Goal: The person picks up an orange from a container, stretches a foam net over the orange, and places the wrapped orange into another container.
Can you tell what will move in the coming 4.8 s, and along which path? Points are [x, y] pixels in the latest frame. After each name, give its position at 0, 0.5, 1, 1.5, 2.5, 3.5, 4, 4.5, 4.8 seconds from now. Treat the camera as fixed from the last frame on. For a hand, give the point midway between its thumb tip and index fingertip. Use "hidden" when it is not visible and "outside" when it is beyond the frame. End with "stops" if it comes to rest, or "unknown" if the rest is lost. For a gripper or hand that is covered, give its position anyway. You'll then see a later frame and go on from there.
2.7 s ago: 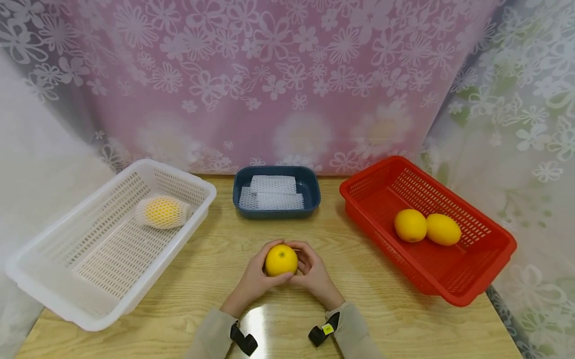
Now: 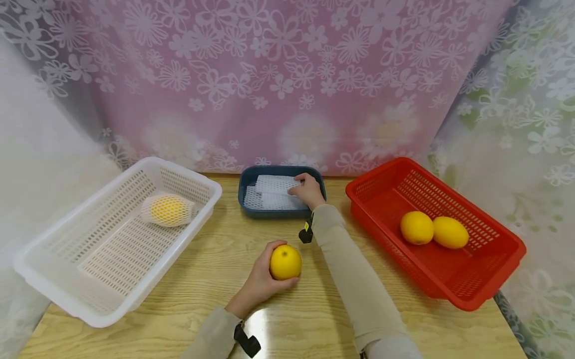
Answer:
white foam net: [278, 184] [279, 183] [284, 164] [285, 169] [283, 249] [291, 272] [279, 267] [289, 265] [282, 252]
left hand: [298, 260] [298, 260] [298, 260] [298, 260] [296, 260] [284, 249] [264, 237] [286, 259] [272, 233]
right hand: [297, 185] [298, 181] [306, 166] [314, 175] [308, 245] [297, 242] [294, 248] [306, 225] [299, 228]

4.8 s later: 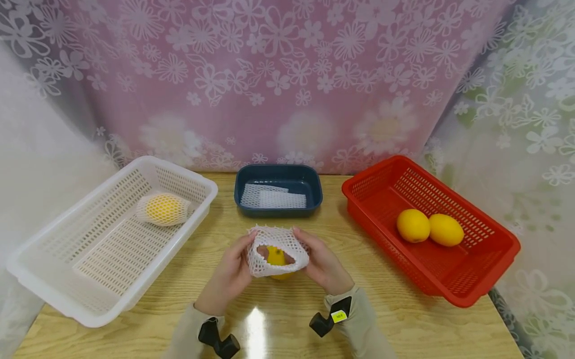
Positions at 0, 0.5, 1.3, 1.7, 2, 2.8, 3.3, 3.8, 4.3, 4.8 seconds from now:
yellow orange: [280, 261] [280, 261] [280, 261] [280, 261] [279, 261] [278, 261] [280, 260] [279, 258] [274, 246] [273, 246]
white foam net: [278, 250] [282, 253] [279, 259] [280, 262] [280, 263] [282, 263] [283, 261] [282, 260] [277, 251] [276, 251]
left hand: [268, 231] [275, 236] [270, 242] [274, 247] [270, 253] [266, 246] [294, 255] [290, 256] [282, 240] [281, 242]
right hand: [295, 226] [304, 224] [301, 238] [299, 245] [300, 246] [301, 247] [300, 247] [299, 244] stops

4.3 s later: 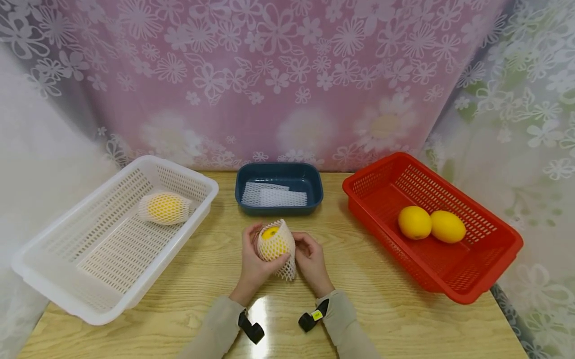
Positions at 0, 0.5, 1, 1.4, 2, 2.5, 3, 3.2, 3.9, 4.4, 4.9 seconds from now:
white foam net: [278, 248] [277, 249] [274, 249] [277, 246] [275, 242] stops

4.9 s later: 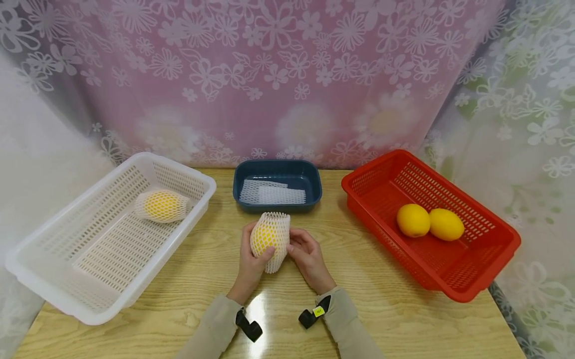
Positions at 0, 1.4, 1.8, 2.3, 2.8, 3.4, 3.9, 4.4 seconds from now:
yellow orange: [268, 239] [269, 247] [238, 253] [120, 199] [116, 201] [146, 241] [149, 239] [148, 233]
white foam net: [270, 240] [274, 245] [245, 251] [130, 198] [121, 201] [147, 242] [149, 240] [150, 234]
left hand: [276, 233] [280, 243] [250, 250] [139, 197] [137, 203] [154, 240] [158, 238] [157, 231]

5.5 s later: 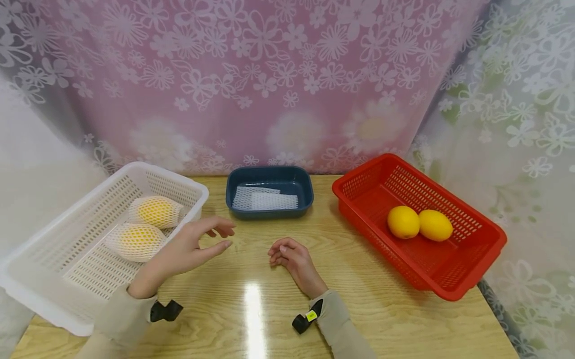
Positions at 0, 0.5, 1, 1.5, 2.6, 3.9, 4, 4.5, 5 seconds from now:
yellow orange: [403, 221] [403, 221] [403, 221] [403, 221] [405, 226] [401, 198] [389, 203] [326, 227] [281, 243]
left hand: [240, 235] [281, 245] [316, 235] [385, 218] [411, 212] [403, 192] [391, 196] [325, 218] [277, 235]
right hand: [282, 246] [285, 245] [321, 238] [403, 211] [395, 220] [403, 198] [392, 204] [336, 233] [291, 243]

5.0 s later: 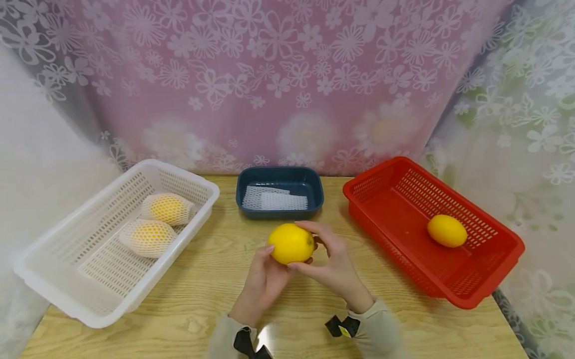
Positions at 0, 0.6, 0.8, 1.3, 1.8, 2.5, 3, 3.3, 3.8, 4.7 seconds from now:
yellow orange: [291, 244] [285, 253] [284, 256] [283, 256] [286, 261] stops
white foam net: [284, 201] [284, 201] [284, 201] [284, 201] [284, 201] [284, 201] [284, 201] [284, 201] [282, 201] [288, 184]
left hand: [287, 236] [282, 244] [286, 246] [289, 248] [295, 256] stops
right hand: [302, 244] [291, 250] [290, 252] [290, 254] [290, 259] [293, 259] [309, 227] [304, 198] [293, 197] [304, 182]

